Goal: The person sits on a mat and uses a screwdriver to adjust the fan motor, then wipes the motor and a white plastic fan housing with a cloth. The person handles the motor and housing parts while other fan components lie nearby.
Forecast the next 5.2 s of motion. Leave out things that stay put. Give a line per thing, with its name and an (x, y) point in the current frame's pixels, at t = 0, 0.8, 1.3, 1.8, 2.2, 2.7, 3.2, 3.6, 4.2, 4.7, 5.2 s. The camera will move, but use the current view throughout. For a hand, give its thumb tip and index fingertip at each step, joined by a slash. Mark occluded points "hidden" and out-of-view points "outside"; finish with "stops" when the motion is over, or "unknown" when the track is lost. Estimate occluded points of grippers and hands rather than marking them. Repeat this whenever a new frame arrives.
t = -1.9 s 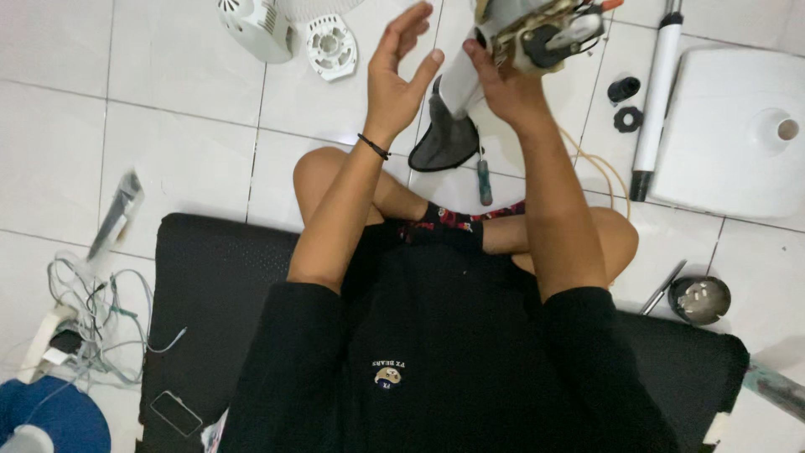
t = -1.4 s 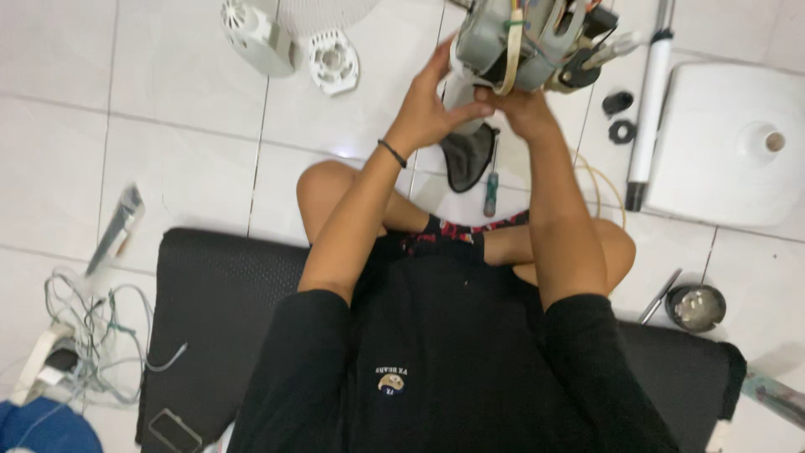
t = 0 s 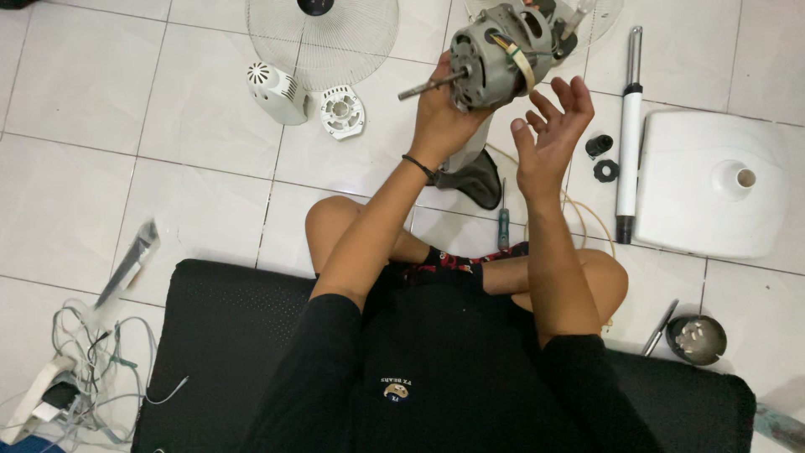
gray metal fan motor with white neck: (497, 65) (486, 67) (405, 74) (364, 52) (409, 64) (435, 83) (405, 82) (424, 85) (411, 48) (446, 76) (471, 108)
gray and yellow cloth: (475, 181) (464, 172) (455, 178) (501, 167) (473, 116) (461, 155) (455, 163) (466, 130) (463, 99) (476, 154) (490, 175)
left hand: (503, 104)/(468, 56) (488, 131)/(481, 99) (444, 129)/(438, 115) (420, 95)/(409, 65) (443, 123)/(439, 116) (458, 136)/(452, 117) (438, 135)/(434, 125) (442, 137)/(435, 114) (444, 124)/(422, 87) (452, 139)/(448, 110) (463, 169)/(465, 113)
right hand: (516, 122)/(577, 83) (482, 159)/(505, 136) (483, 185)/(482, 177) (522, 178)/(529, 172) (462, 130)/(468, 113) (457, 152)/(460, 135) (453, 146)/(453, 138) (448, 134)/(454, 112) (440, 126)/(451, 81) (467, 144)/(476, 127) (489, 153)/(499, 154)

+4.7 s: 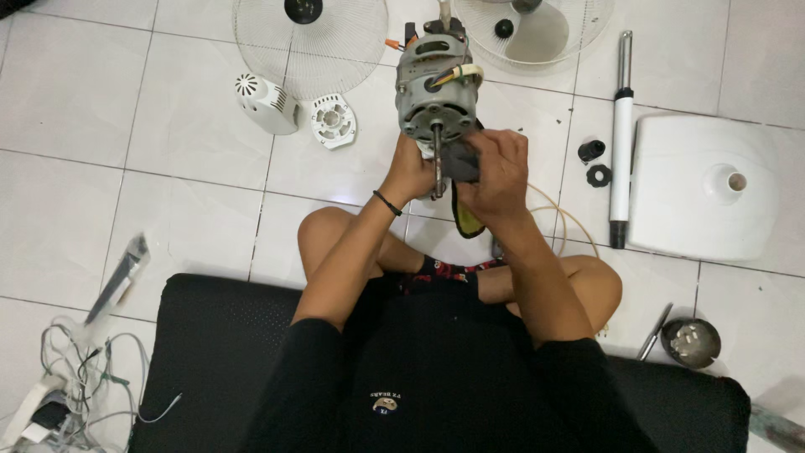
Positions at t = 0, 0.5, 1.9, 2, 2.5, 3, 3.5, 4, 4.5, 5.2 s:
gray metal fan motor with white neck: (436, 91) (462, 123) (442, 107) (439, 109) (438, 111) (440, 110) (431, 104) (458, 101) stops
gray and yellow cloth: (463, 176) (479, 189) (475, 182) (470, 182) (493, 173) (490, 155) (467, 169) (462, 194) (453, 200) (443, 176)
left hand: (443, 153)/(440, 125) (455, 183)/(456, 128) (461, 158)/(448, 137) (461, 155)/(451, 138) (464, 153)/(452, 136) (462, 159)/(450, 138) (458, 147)/(450, 135) (456, 166)/(453, 140) (455, 162)/(456, 147) (453, 168)/(454, 154)
right hand: (458, 160)/(466, 143) (480, 168)/(490, 169) (479, 152)/(482, 133) (476, 159)/(479, 145) (505, 151)/(513, 123) (494, 138)/(503, 122) (469, 165)/(470, 147) (462, 162)/(466, 145) (454, 161)/(463, 148) (437, 170)/(441, 150)

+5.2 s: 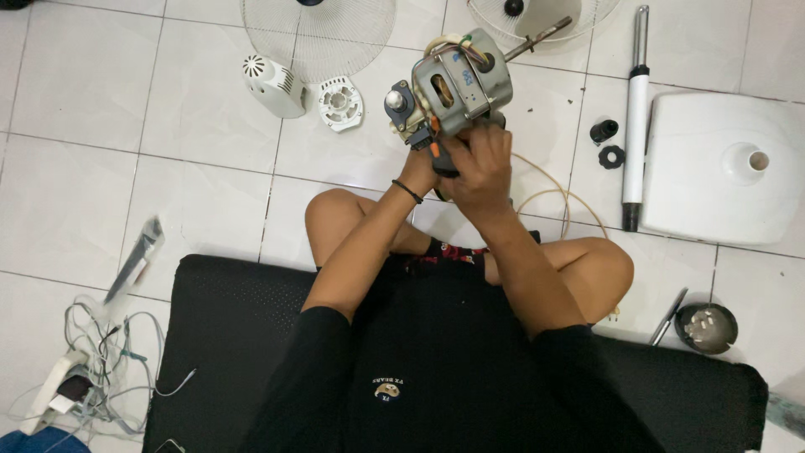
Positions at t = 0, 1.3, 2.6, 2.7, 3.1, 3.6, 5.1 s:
gray metal fan motor with white neck: (458, 86) (396, 84) (461, 109) (467, 106) (465, 105) (462, 100) (482, 127)
gray and yellow cloth: (444, 159) (448, 161) (496, 163) (498, 164) (501, 154) (495, 160) (523, 179)
left hand: (458, 154)/(459, 140) (413, 138)/(403, 93) (469, 140)/(475, 78) (469, 134)/(474, 72) (471, 137)/(476, 75) (469, 132)/(471, 68) (472, 119)/(523, 113)
right hand: (438, 153)/(441, 131) (456, 166)/(467, 148) (490, 142)/(511, 143) (498, 138)/(514, 143) (492, 131)/(516, 133) (495, 123)/(510, 117) (490, 175)/(533, 151)

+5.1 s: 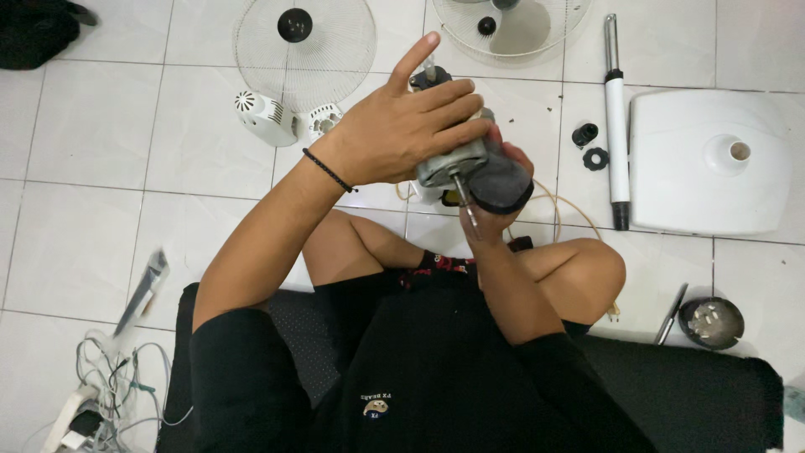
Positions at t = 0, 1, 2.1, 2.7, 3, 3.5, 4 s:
gray metal fan motor with white neck: (447, 136) (430, 100) (427, 108) (423, 108) (422, 113) (428, 102) (424, 103)
gray and yellow cloth: (496, 182) (466, 139) (444, 167) (436, 167) (436, 166) (436, 159) (437, 155)
left hand: (438, 129)/(482, 119) (441, 137)/(454, 66) (434, 144)/(451, 72) (427, 144)/(445, 74) (422, 154)/(447, 79) (430, 130)/(451, 72) (418, 105)/(446, 59)
right hand: (463, 181)/(503, 155) (461, 145)/(468, 119) (438, 168)/(438, 157) (433, 166)/(433, 162) (427, 169)/(430, 158) (425, 172)/(435, 154) (435, 180)/(439, 167)

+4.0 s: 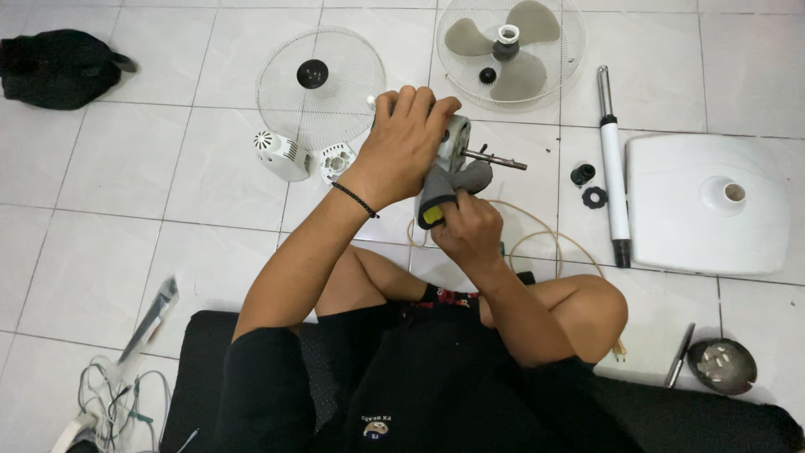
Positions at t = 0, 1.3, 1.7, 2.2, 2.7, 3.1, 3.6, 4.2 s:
gray metal fan motor with white neck: (434, 142) (427, 143) (420, 148) (417, 148) (430, 153) stops
gray and yellow cloth: (447, 189) (430, 209) (448, 169) (440, 183) (432, 196) (438, 228) (428, 215) (421, 208)
left hand: (428, 144)/(454, 105) (421, 156)/(446, 110) (423, 151)/(447, 114) (413, 168)/(439, 117) (419, 158)/(451, 119) (413, 166)/(445, 120) stops
right hand: (444, 212)/(448, 200) (437, 220)/(447, 187) (452, 189)/(461, 188) (446, 187)/(455, 183) (432, 209)/(442, 201) (438, 221)/(438, 215) (427, 219)/(444, 226) (421, 213)/(435, 190)

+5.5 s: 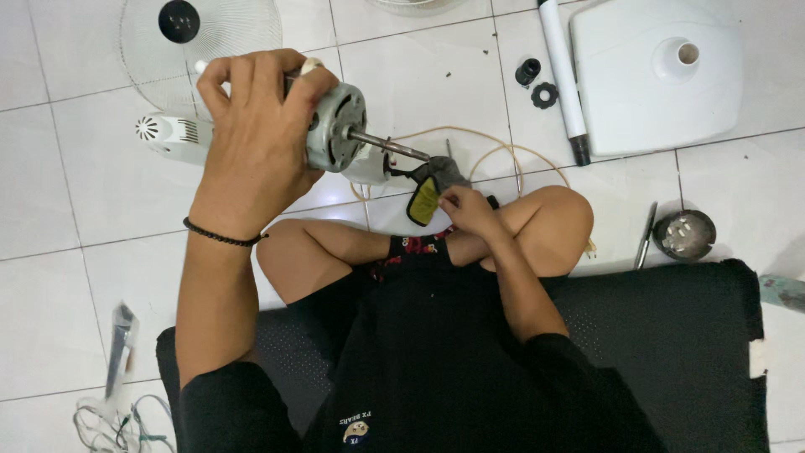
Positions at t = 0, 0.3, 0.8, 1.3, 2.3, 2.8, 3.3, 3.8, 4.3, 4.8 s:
gray metal fan motor with white neck: (314, 123) (342, 133) (335, 114) (348, 118) (385, 88) (396, 90) (444, 99) (463, 126) (441, 115) (425, 116)
gray and yellow cloth: (433, 186) (454, 206) stops
white perforated motor cover plate: (243, 142) (243, 142) (243, 142) (243, 142) (243, 142) (243, 142) (273, 145) (278, 135) (283, 152) (291, 191)
left hand: (319, 143)/(327, 89) (328, 118)/(359, 111) (362, 199)/(226, 121) (376, 181)/(288, 132) (376, 178)/(345, 140) (314, 170)/(288, 148) (284, 162)/(252, 160) (296, 140)/(272, 132) (303, 158)/(278, 149) (311, 189)/(294, 178)
right hand: (439, 202)/(443, 196) (384, 197)/(411, 127) (344, 170)/(349, 138) (354, 177)/(359, 169) (365, 161)/(371, 139) (368, 166)/(372, 131) (391, 173)/(405, 129) (392, 170)/(399, 138) (376, 165)/(386, 129) (374, 176)/(377, 132)

